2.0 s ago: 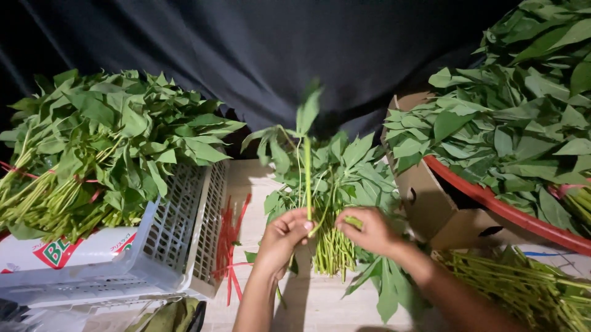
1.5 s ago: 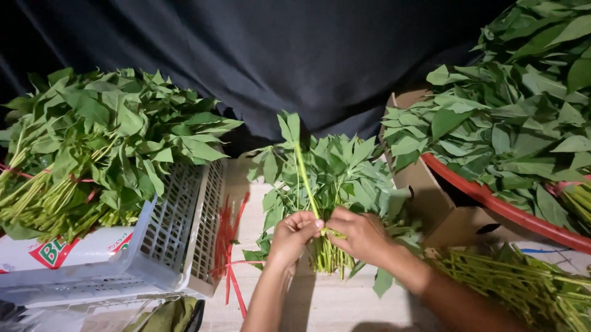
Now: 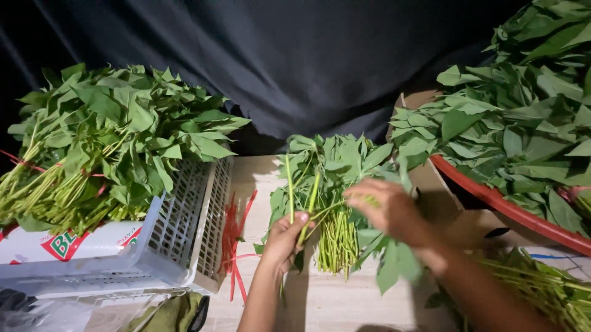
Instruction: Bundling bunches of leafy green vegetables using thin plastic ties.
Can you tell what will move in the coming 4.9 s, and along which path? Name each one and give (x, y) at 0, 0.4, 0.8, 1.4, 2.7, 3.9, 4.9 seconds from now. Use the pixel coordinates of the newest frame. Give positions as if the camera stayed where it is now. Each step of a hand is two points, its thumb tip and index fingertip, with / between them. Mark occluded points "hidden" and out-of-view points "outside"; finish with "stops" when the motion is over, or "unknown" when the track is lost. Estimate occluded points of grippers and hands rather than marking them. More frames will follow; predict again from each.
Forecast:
bunch of green leaves with thin stems: (390, 242) (379, 265) (381, 265) (378, 256) (398, 232) (433, 205) (439, 272)
thick green stalks: (301, 205) (308, 201) (314, 202) (313, 197) (313, 201) (283, 192) (359, 223)
left hand: (304, 216)/(307, 217) (311, 211)/(316, 212) (323, 222)/(324, 211) (330, 222)/(326, 210) (319, 220)/(317, 213) (276, 207)/(283, 212) (348, 240)/(363, 249)
right hand: (352, 201)/(344, 193) (327, 222)/(324, 215) (333, 218)/(328, 207) (353, 192)/(349, 198) (372, 180)/(367, 177) (456, 140)/(441, 153) (364, 208)/(364, 213)

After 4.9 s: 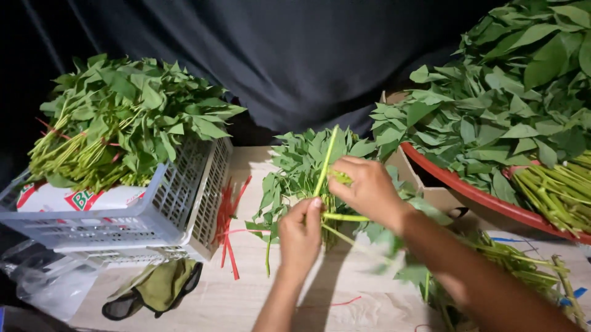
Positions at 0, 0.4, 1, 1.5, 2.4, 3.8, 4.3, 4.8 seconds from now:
bunch of green leaves with thin stems: (388, 231) (401, 195) (448, 141) (423, 178) (317, 186) (337, 166) (334, 165) (330, 160)
thick green stalks: (325, 189) (339, 201) (449, 280) (452, 308) hidden hidden hidden hidden
left hand: (315, 203)/(327, 211) (329, 211)/(341, 220) (461, 267)/(460, 258) (468, 286)/(459, 278) (327, 194)/(320, 198) unknown
right hand: (330, 177)/(331, 182) (403, 120)/(395, 126) (534, 12)/(511, 34) (467, 88)/(453, 107) (345, 270)/(332, 226) (331, 188)/(328, 185) (329, 187)/(324, 184) (327, 183)/(320, 182)

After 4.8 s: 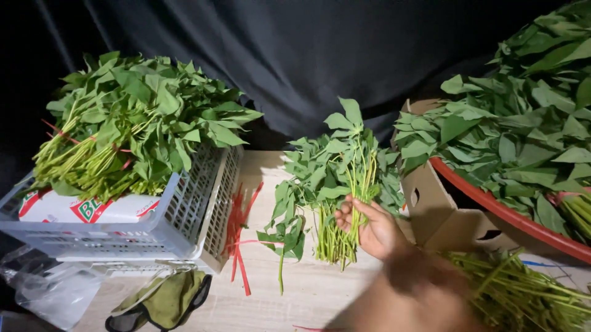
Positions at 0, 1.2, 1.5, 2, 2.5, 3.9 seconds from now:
bunch of green leaves with thin stems: (358, 175) (355, 187) (331, 194) (321, 200) (335, 189) (346, 205)
right hand: (354, 201)/(346, 198) (345, 216)/(337, 210) (334, 236)/(334, 218) (360, 214)/(358, 208) (359, 219)/(355, 212) (350, 222)/(353, 239)

